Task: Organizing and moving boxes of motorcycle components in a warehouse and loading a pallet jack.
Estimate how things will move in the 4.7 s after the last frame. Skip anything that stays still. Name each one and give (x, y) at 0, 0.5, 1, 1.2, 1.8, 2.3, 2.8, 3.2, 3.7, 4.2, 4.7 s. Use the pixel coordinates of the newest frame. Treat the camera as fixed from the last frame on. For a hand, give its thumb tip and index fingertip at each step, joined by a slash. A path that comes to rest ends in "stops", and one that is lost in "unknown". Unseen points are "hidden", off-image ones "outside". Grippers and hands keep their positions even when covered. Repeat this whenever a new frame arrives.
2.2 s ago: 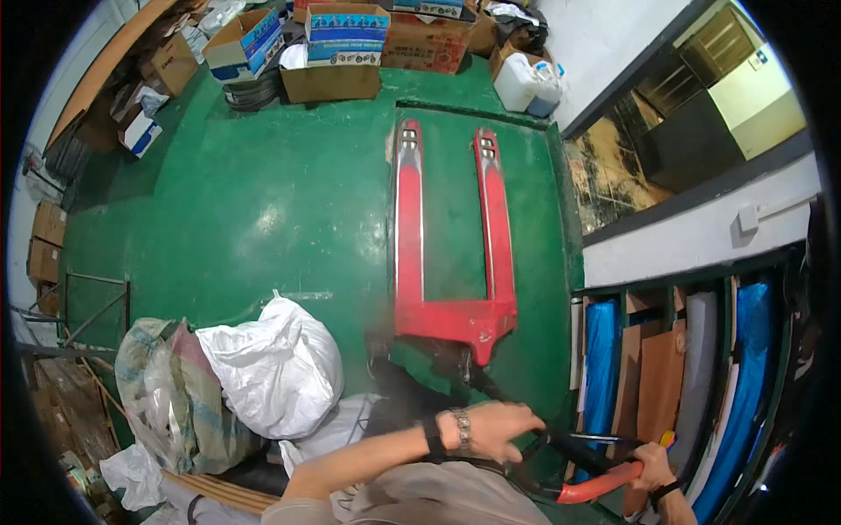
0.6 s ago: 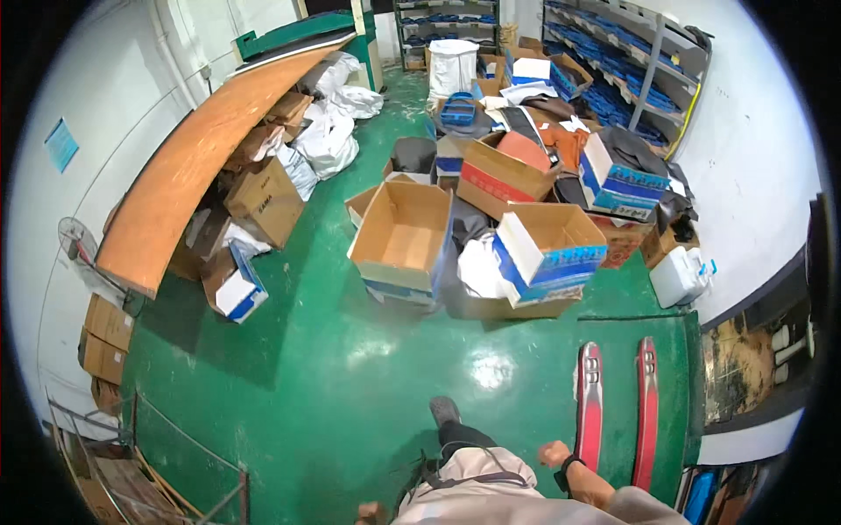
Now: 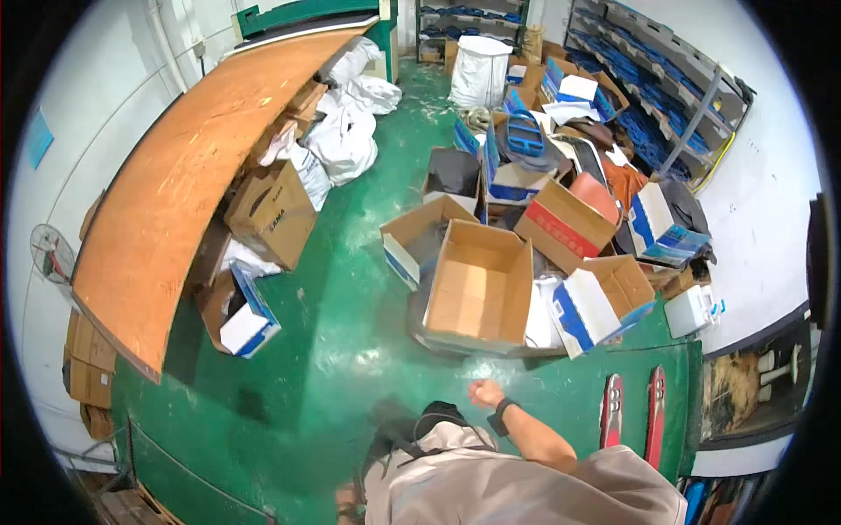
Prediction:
dark gray leather sheet: (453, 172) (453, 172) (453, 172) (453, 172) (453, 172) (453, 172) (449, 168) (448, 168) (451, 160) (455, 145) (445, 168)
left hand: (355, 485)/(355, 487) (271, 365)/(272, 367) (269, 259)/(270, 262) (292, 200)/(292, 204) (375, 147)/(378, 150) (430, 163)/(439, 157) (436, 161)/(443, 159) (437, 159)/(442, 155) (433, 149)/(426, 154) (445, 135)/(447, 142) (424, 155)/(420, 157)
right hand: (468, 384)/(468, 389) (401, 319)/(400, 323) (401, 251)/(402, 255) (405, 236)/(403, 241) (365, 210)/(363, 213) (404, 171)/(403, 175) (423, 177)/(420, 184) (427, 177)/(425, 178) (442, 160)/(440, 162) (453, 139)/(454, 144) (434, 170)/(436, 174)

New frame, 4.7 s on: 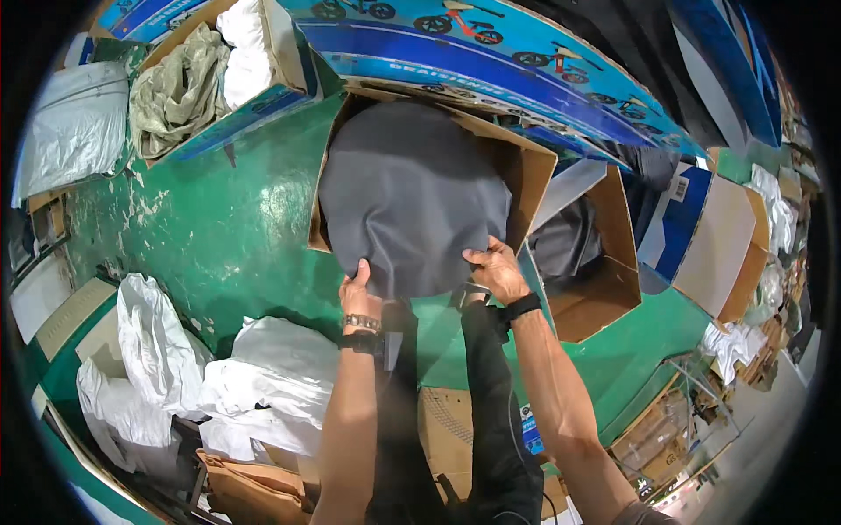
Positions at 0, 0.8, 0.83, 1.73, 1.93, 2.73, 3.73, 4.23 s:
open cardboard box of dark seat covers: (434, 184) (434, 184) (434, 184) (434, 184) (434, 184) (430, 201) (396, 247) (404, 247)
dark gray leather sheet: (413, 199) (411, 196) (407, 197) (404, 186) (398, 188) (398, 188) (398, 188) (404, 184)
left hand: (365, 261)/(356, 262) (358, 262)/(354, 264) (359, 262)/(354, 267) (342, 255)/(343, 255) (318, 234)/(299, 228) (326, 265)/(320, 270) (362, 347)/(339, 350) (351, 331)/(350, 331)
right hand: (465, 252)/(466, 240) (483, 243)/(491, 255) (482, 239)/(491, 251) (508, 232)/(511, 228) (503, 265)/(513, 269) (504, 250)/(514, 261) (464, 319)/(477, 320) (474, 314)/(479, 318)

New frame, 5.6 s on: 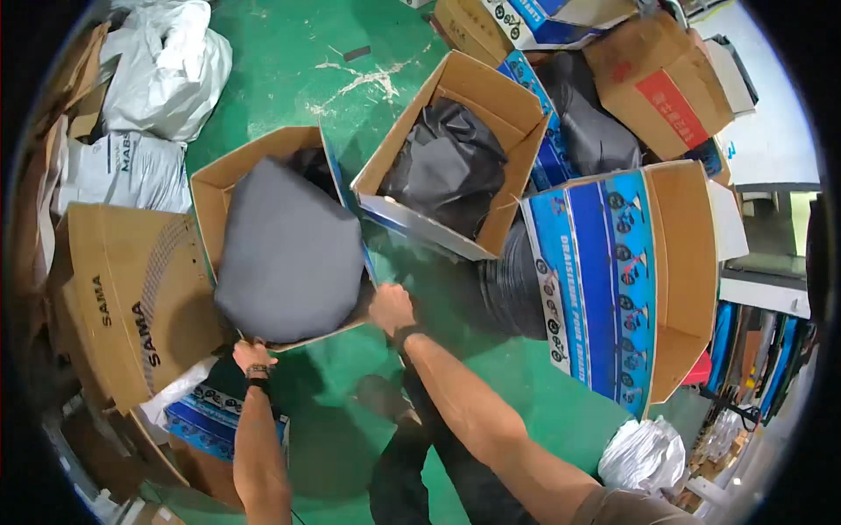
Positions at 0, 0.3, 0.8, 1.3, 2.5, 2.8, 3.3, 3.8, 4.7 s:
open cardboard box of dark seat covers: (282, 236) (331, 303) (411, 375) (438, 429) (526, 456) (559, 444) (596, 436) (623, 404) (664, 376)
dark gray leather sheet: (289, 253) (339, 281) (395, 320) (409, 360) (478, 388) (499, 378) (526, 376) (570, 363) (596, 389)
left hand: (274, 339)/(273, 347) (312, 400)/(314, 403) (394, 463)/(393, 462) (447, 487)/(444, 489) (562, 476)/(563, 477) (581, 471)/(583, 471) (613, 452)/(617, 452) (645, 432)/(647, 432) (665, 409)/(658, 409)
right hand: (391, 300)/(401, 297) (423, 354)/(429, 353) (486, 411)/(491, 408) (521, 436)/(525, 429) (588, 424)/(596, 419) (609, 413)/(612, 407) (639, 401)/(643, 398) (666, 374)/(667, 370) (694, 377)/(692, 371)

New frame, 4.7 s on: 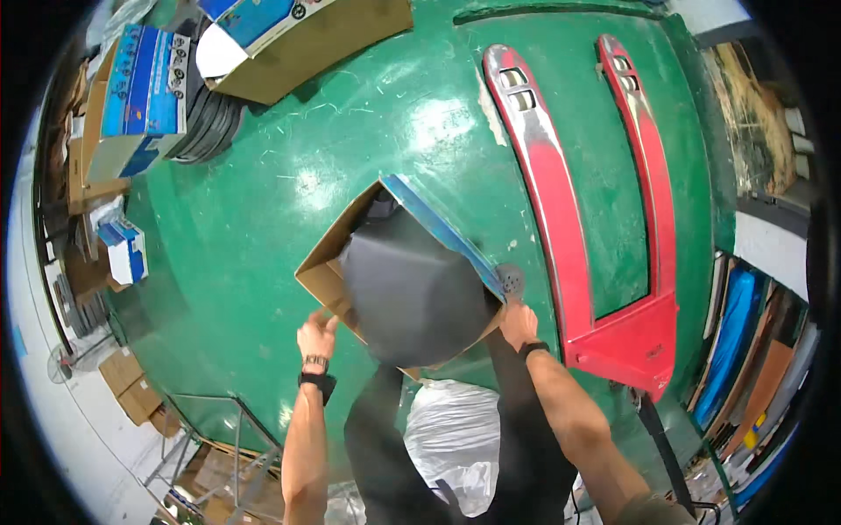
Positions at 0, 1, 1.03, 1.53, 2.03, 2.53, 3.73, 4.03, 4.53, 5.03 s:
open cardboard box of dark seat covers: (399, 269) (381, 260) (381, 263) (376, 266) (384, 264) (383, 262) (398, 270) (405, 269) (399, 271) (410, 276)
dark gray leather sheet: (414, 291) (404, 272) (402, 275) (400, 290) (408, 288) (409, 283) (398, 288) (398, 287) (391, 290) (399, 293)
left hand: (339, 322)/(325, 313) (386, 301)/(354, 271) (385, 300)/(351, 270) (379, 299)/(354, 275) (387, 302)/(367, 283) (387, 297)/(353, 275) (379, 311)/(354, 297) (378, 310)/(351, 302) (368, 303)/(339, 288) (326, 255)/(309, 234)
right hand: (508, 313)/(511, 299) (438, 310)/(491, 280) (438, 310)/(491, 280) (432, 313)/(487, 277) (429, 313)/(489, 284) (431, 312)/(491, 283) (439, 300)/(472, 279) (431, 306)/(464, 281) (445, 307)/(474, 279) (464, 316)/(486, 297)

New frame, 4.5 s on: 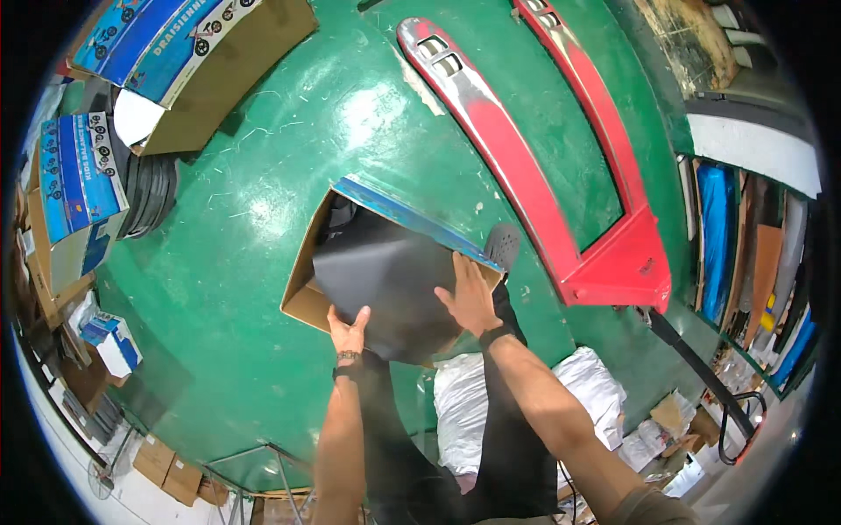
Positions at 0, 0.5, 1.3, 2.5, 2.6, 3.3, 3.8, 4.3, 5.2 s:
open cardboard box of dark seat covers: (389, 269) (400, 271) (386, 276) (416, 254) (409, 251) (413, 257) (409, 257) (417, 256) (398, 252)
dark gray leather sheet: (388, 289) (397, 290) (388, 293) (424, 274) (412, 275) (414, 274) (405, 272) (410, 274) (423, 275)
left hand: (370, 309)/(337, 303) (315, 276)/(293, 262) (291, 261)/(284, 255) (361, 287)/(339, 267) (378, 304)/(350, 292) (388, 307)/(355, 311) (385, 308)/(362, 307) (391, 311)/(365, 310) (346, 348)/(327, 336)
right hand: (445, 290)/(464, 254) (465, 292)/(480, 268) (466, 306)/(471, 314) (502, 290)/(509, 284) (486, 285)/(504, 270) (476, 293)/(497, 276) (472, 294)/(490, 277) (475, 294)/(489, 279) (487, 288)/(498, 274)

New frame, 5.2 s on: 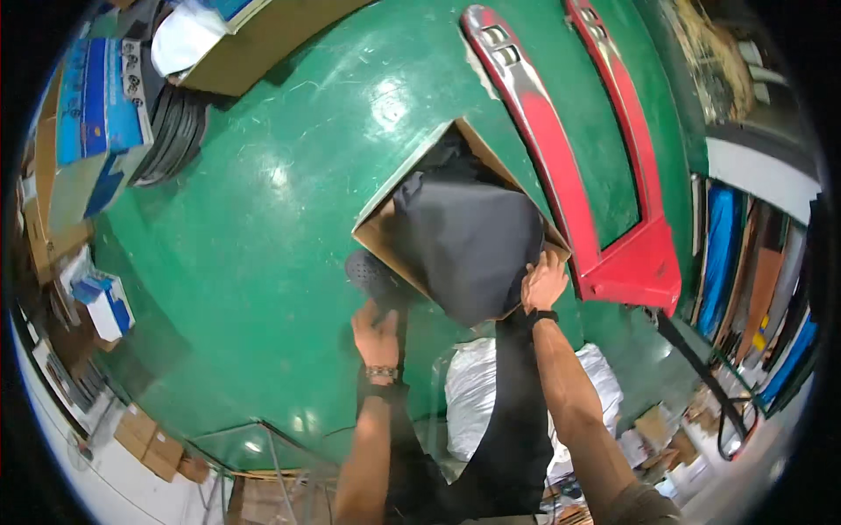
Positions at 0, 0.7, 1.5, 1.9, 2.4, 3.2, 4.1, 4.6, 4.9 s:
open cardboard box of dark seat covers: (460, 218) (460, 217) (447, 205) stops
dark gray leather sheet: (470, 247) (484, 236) (484, 236) (476, 238) (480, 256) (456, 393) (130, 391) hidden hidden
left hand: (394, 315)/(372, 302) (397, 403)/(390, 400) (405, 400)/(400, 397) (402, 401)/(398, 397) (401, 403)/(398, 397) (309, 408)/(309, 400) (132, 391)/(159, 364) (126, 386)/(138, 375) (128, 394)/(134, 388)
right hand: (532, 265)/(543, 252) (533, 259)/(549, 255) (538, 257)/(550, 260) (528, 260)/(542, 254) (539, 274)/(537, 252) (507, 412)/(518, 380) (97, 400)/(92, 378) unknown

